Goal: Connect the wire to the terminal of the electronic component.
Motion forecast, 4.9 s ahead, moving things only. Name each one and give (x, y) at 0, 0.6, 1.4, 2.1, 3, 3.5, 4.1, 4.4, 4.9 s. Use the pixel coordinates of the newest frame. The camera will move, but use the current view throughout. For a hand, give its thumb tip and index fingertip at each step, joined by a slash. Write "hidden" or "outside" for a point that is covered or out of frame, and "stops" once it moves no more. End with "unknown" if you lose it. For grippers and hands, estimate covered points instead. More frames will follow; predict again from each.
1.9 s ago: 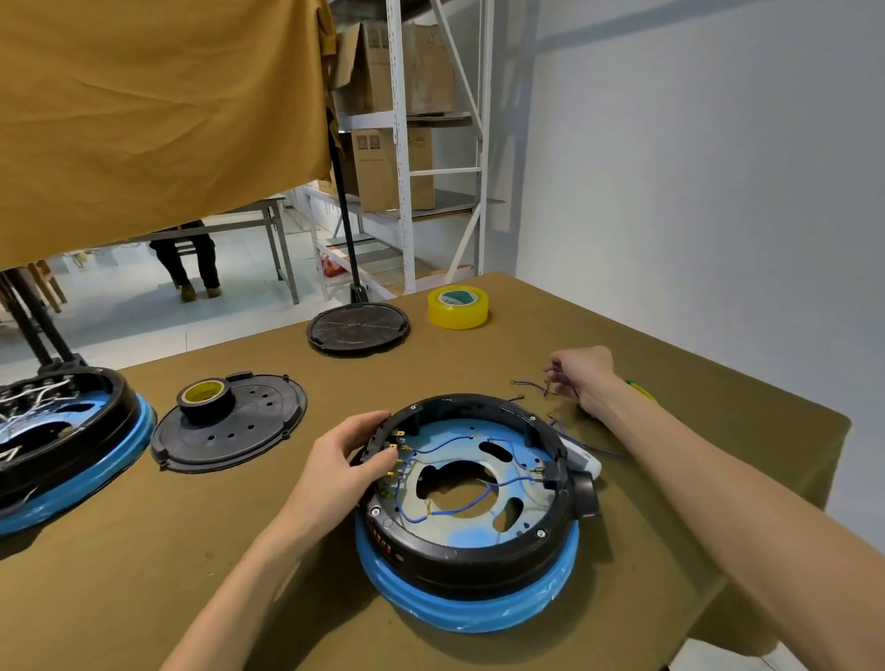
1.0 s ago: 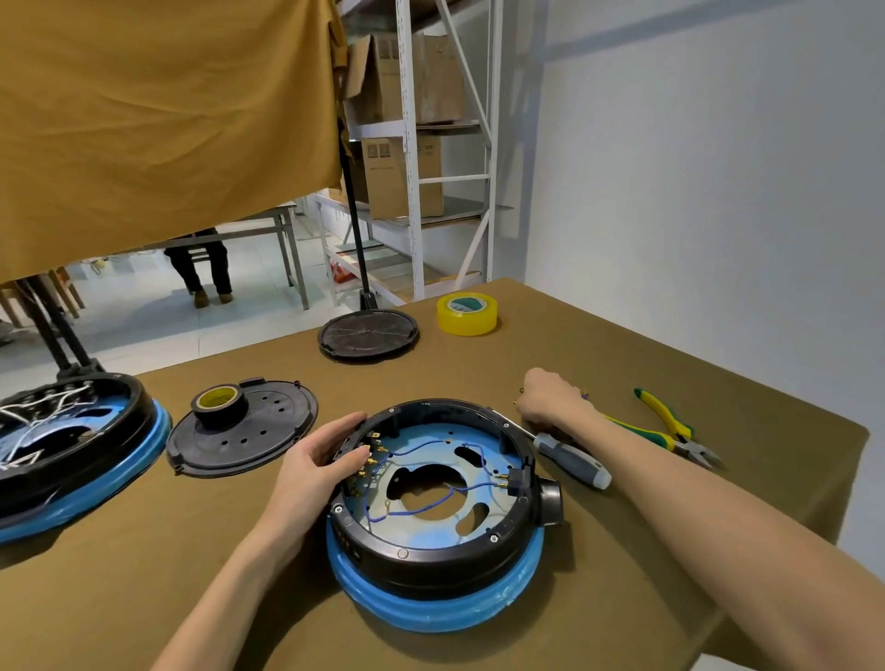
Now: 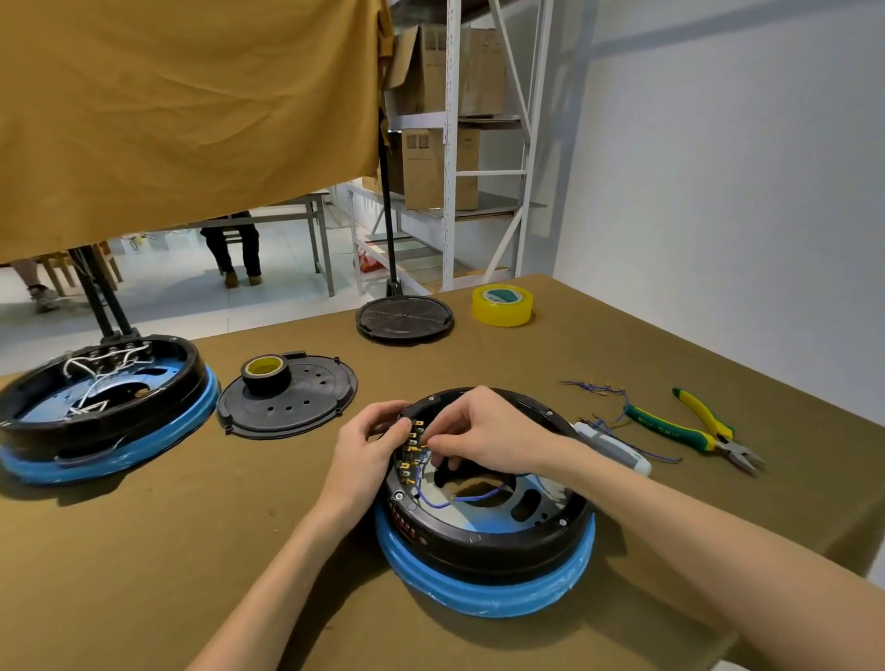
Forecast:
short blue wire with ring terminal: (427, 457) (443, 500) stops
left hand: (405, 422)/(411, 401) (406, 421)/(413, 403) (405, 419)/(412, 402) (403, 420)/(410, 401) (403, 420)/(409, 402) (403, 420)/(408, 402) (404, 420)/(409, 401) (404, 418)/(410, 401) (384, 414)/(407, 405)
right hand: (434, 437)/(425, 440) (424, 472)/(420, 470) (431, 460)/(421, 473) (431, 475)/(426, 470) (420, 473)/(413, 475) (424, 473)/(419, 476) (415, 478)/(418, 476) (415, 478)/(414, 469) (412, 483)/(412, 429)

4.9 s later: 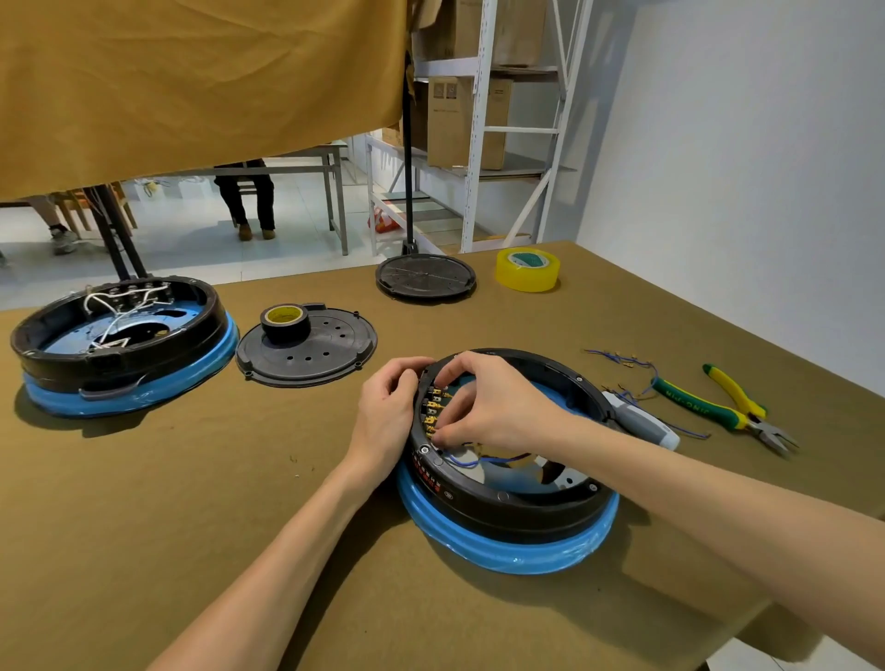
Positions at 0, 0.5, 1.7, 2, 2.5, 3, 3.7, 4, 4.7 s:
green and yellow pliers: (736, 412) (736, 412) (699, 361) (518, 351) (485, 381) (482, 386) (480, 391) (479, 391) (552, 363)
short blue wire with ring terminal: (463, 459) (485, 453) stops
left hand: (408, 370)/(432, 362) (424, 363)/(440, 358) (436, 378)/(436, 359) (430, 376)/(435, 361) (417, 380)/(434, 362) stops
right hand: (435, 439)/(437, 386) (508, 362)/(514, 354) (696, 266)/(673, 315) (503, 279)/(510, 306) (488, 304)/(520, 332) (498, 317)/(518, 336) (505, 330)/(520, 345) (503, 328)/(517, 344) (558, 283)/(567, 310)

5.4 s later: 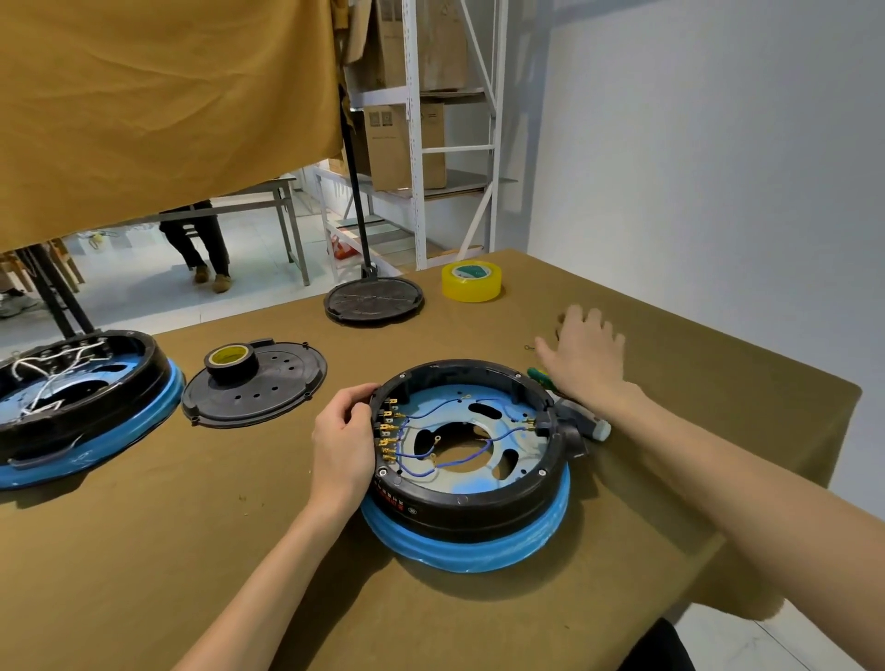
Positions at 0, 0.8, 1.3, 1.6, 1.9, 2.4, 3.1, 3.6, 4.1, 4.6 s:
green and yellow pliers: (542, 379) (542, 379) (542, 379) (542, 379) (542, 379) (619, 395) hidden (424, 279) (427, 365) (406, 457)
short blue wire with ring terminal: (422, 454) (403, 465) (402, 466) (405, 465) (422, 462) stops
left hand: (355, 400)/(374, 379) (357, 401)/(377, 380) (356, 401)/(375, 382) (359, 398)/(374, 380) (369, 397)/(375, 378) (370, 398)/(376, 379) (418, 338)/(442, 341) (410, 326)/(434, 351) (356, 373)/(379, 366) (358, 395)/(380, 383)
right hand: (536, 333)/(561, 325) (394, 444)/(399, 453) (390, 441)/(394, 450) (386, 438)/(396, 438) (526, 319)/(541, 319) (533, 382)/(590, 333) (483, 252)/(524, 300) (444, 314)/(424, 346) (465, 395)/(482, 343) (446, 451)/(458, 380)

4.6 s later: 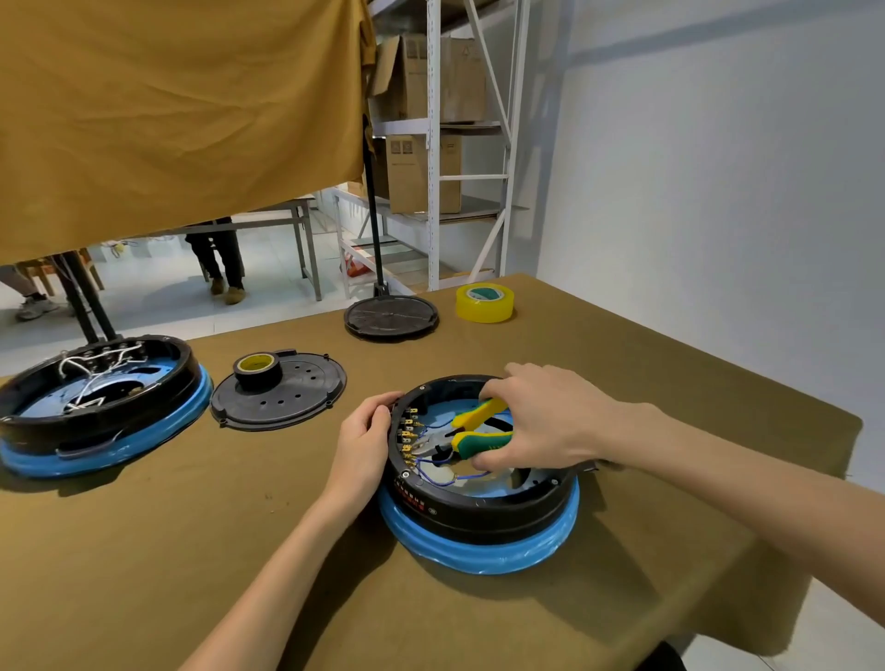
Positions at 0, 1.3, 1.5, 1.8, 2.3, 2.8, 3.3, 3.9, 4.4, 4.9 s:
green and yellow pliers: (467, 433) (464, 426) (463, 426) (463, 425) (463, 424) (468, 426) (482, 387) (628, 387) (644, 391) (644, 391)
long blue wire: (614, 424) (614, 424) (614, 424) (614, 424) (614, 424) (614, 424) (614, 424) (614, 424) (579, 401) (542, 373)
right hand: (465, 457)/(476, 393) (457, 419)/(477, 433) (455, 418)/(480, 434) (455, 418)/(485, 434) (450, 413)/(487, 441) (449, 414)/(494, 444) (472, 381)/(503, 403) (616, 385)/(663, 390) (561, 397)/(566, 397) (505, 354)/(498, 361)

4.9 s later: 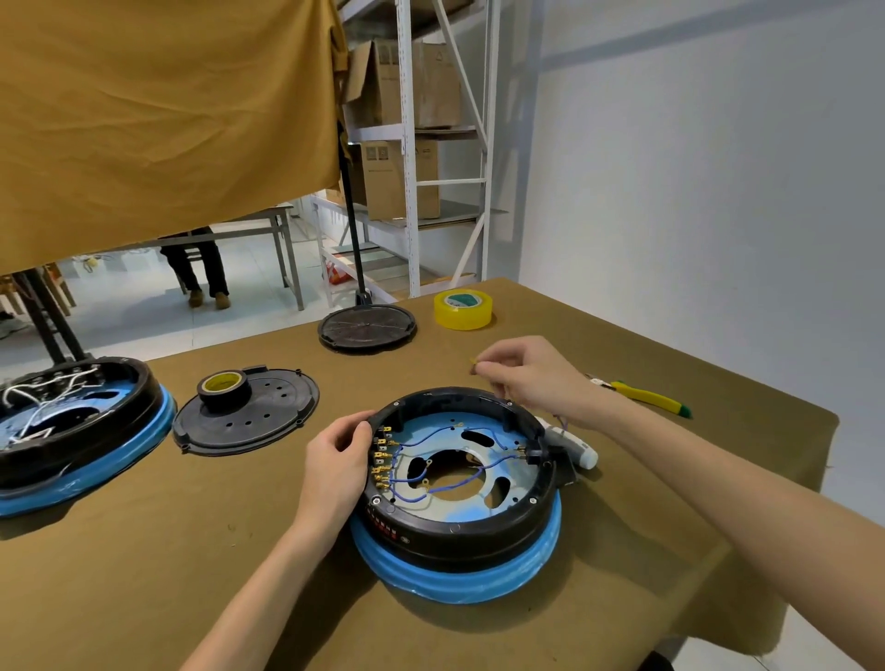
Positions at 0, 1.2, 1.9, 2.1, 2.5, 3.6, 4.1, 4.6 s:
long blue wire: (506, 392) (423, 455) (417, 458) (405, 468) (403, 474) (409, 478) (408, 477) (453, 452)
left hand: (362, 422)/(374, 410) (362, 422)/(374, 408) (362, 421)/(373, 408) (362, 420)/(373, 407) (363, 420)/(373, 407) (352, 432)/(368, 400) (352, 433)/(367, 397) (380, 421)/(384, 400)
right hand: (477, 366)/(471, 373) (394, 465)/(404, 467) (389, 460)/(393, 465) (388, 459)/(392, 461) (385, 456)/(383, 459) (388, 461)/(390, 466) (387, 459)/(387, 466) (519, 365)/(515, 372)

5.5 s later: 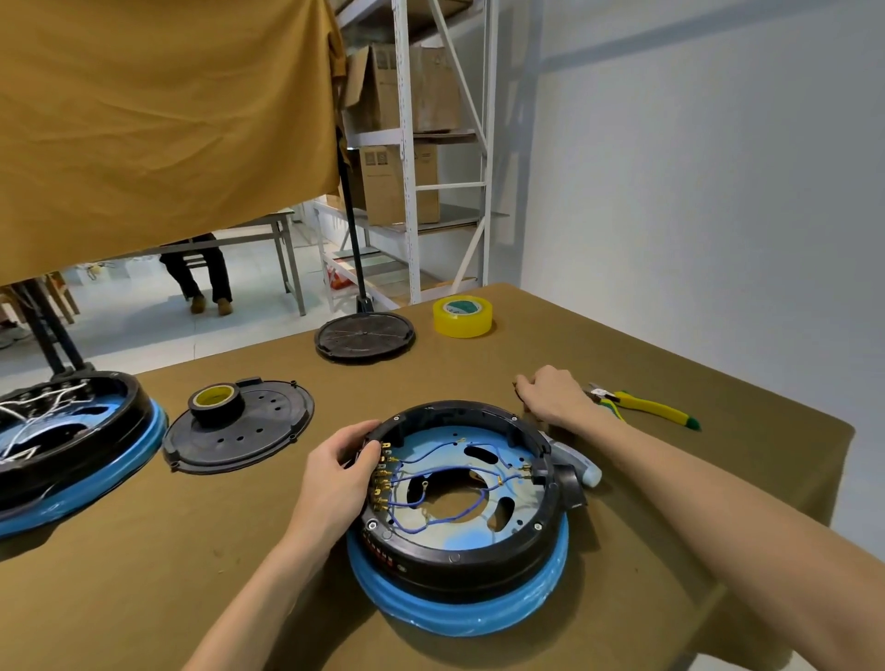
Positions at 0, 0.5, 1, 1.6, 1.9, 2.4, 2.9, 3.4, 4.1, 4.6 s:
branched blue wire with brass terminals: (524, 397) (498, 377) (435, 399) (425, 382) (494, 368) (498, 393) stops
short blue wire with brass tip: hidden hidden hidden hidden hidden (537, 389) (528, 386) (508, 348) (526, 391) (532, 397)
left hand: (372, 440)/(379, 417) (371, 440)/(377, 418) (376, 430)/(375, 407) (380, 416)/(391, 403) (369, 442)/(377, 405) (369, 443)/(381, 413) stops
right hand: (519, 377)/(532, 407) (493, 367)/(479, 376) (445, 413)/(427, 390) (459, 390)/(443, 377) (510, 383)/(509, 374) (573, 416)/(586, 424) (546, 394)/(552, 397) (516, 358)/(514, 354) (539, 385)/(540, 388) (575, 413)/(574, 403)

